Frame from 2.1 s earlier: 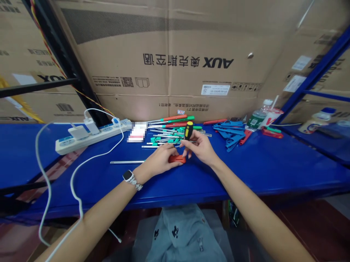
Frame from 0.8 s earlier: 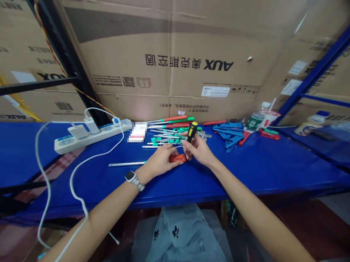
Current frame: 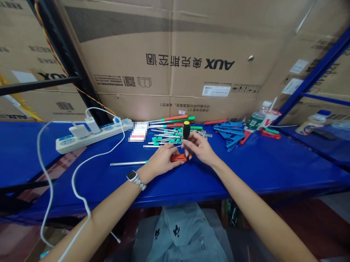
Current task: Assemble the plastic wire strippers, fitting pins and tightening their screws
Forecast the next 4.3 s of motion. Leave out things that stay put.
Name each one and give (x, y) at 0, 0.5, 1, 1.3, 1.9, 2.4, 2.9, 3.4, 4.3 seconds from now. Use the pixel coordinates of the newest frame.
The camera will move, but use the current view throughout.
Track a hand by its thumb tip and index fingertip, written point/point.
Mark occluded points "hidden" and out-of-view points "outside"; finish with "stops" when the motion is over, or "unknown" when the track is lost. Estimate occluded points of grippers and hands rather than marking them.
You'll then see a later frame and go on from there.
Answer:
black and yellow screwdriver: (186, 137) (187, 136) (188, 135) (188, 138) (188, 137) (186, 136) (198, 130) (196, 156) (197, 159)
left hand: (184, 161)/(178, 158) (184, 161)/(177, 158) (184, 161)/(177, 158) (184, 161)/(178, 158) (184, 162)/(178, 158) (184, 161)/(178, 159) (184, 163)/(179, 158) (169, 163)/(168, 159) (170, 163)/(168, 159)
right hand: (183, 141)/(186, 141) (185, 139)/(182, 141) (184, 139)/(183, 139) (181, 142)/(188, 141) (181, 141)/(186, 142) (183, 139)/(182, 141) (191, 131)/(197, 136) (189, 154)/(195, 153) (176, 126)/(175, 124)

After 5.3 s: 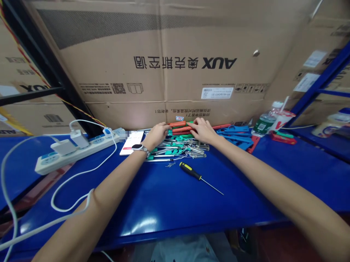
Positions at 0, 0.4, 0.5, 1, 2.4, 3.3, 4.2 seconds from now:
blue plastic handle shell with loop guard: hidden hidden hidden hidden (221, 149) (174, 154) (177, 158)
left hand: (166, 130)/(172, 131) (167, 132)/(171, 130) (171, 136)/(174, 135) (188, 153)/(188, 152) (224, 157)/(217, 151) (178, 157)/(176, 152) (164, 165)/(164, 156)
right hand: (192, 129)/(188, 123) (196, 133)/(193, 125) (197, 137)/(194, 131) (206, 153)/(202, 151) (233, 153)/(224, 141) (185, 159)/(180, 152) (181, 148)/(181, 148)

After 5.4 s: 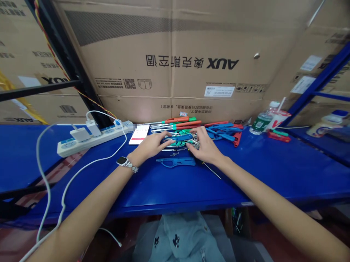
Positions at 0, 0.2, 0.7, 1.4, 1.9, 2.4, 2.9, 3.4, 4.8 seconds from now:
left hand: (173, 141)/(171, 138) (178, 136)/(176, 132) (169, 140)/(169, 138) (170, 132)/(172, 132) (169, 140)/(168, 139) (168, 137)/(169, 136) (167, 135)/(169, 133) (170, 129)/(171, 128) (168, 131)/(168, 129)
right hand: (188, 144)/(188, 137) (187, 138)/(187, 135) (190, 133)/(188, 132) (192, 142)/(189, 137) (192, 136)/(189, 134) (187, 130)/(186, 129) (188, 133)/(187, 131) (190, 139)/(189, 136) (187, 135)/(187, 137)

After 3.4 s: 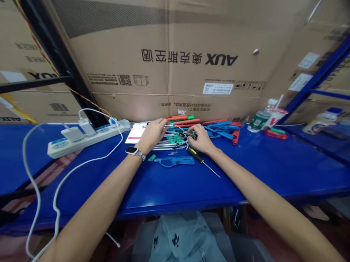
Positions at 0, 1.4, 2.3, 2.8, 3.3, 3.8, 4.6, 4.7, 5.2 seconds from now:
left hand: (168, 127)/(169, 127) (166, 129)/(166, 128) (167, 130)/(169, 128) (169, 130)/(171, 129) (167, 131)/(168, 130) (165, 131)/(167, 130) (167, 129)/(169, 128) (169, 127)/(170, 126) (175, 117)/(176, 115)
right hand: (189, 137)/(187, 134) (185, 133)/(186, 135) (187, 136)/(188, 138) (183, 134)/(188, 142) (188, 135)/(191, 143) (185, 133)/(188, 135) (189, 126)/(191, 131) (191, 125)/(192, 130) (182, 130)/(183, 127)

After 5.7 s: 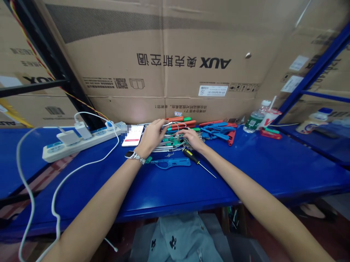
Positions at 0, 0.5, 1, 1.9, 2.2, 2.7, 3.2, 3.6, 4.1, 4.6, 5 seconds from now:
metal shaft with wired inner mechanism: (165, 126) (163, 129) (161, 129) (155, 149) (154, 152) (152, 155) (150, 159) (138, 160) (136, 161) (136, 163) (134, 165)
left hand: (169, 126)/(170, 125) (166, 130)/(167, 128) (162, 129)/(163, 128) (158, 151)/(157, 152) (159, 154)/(155, 156) (161, 156)/(150, 159) (162, 163)/(155, 156) (167, 164)/(167, 164) (167, 163)/(166, 165) stops
right hand: (184, 136)/(174, 136) (179, 147)/(176, 142) (185, 133)/(179, 133) (175, 155)/(175, 149) (173, 163)/(176, 158) (173, 159)/(176, 161) (169, 162)/(175, 164) stops

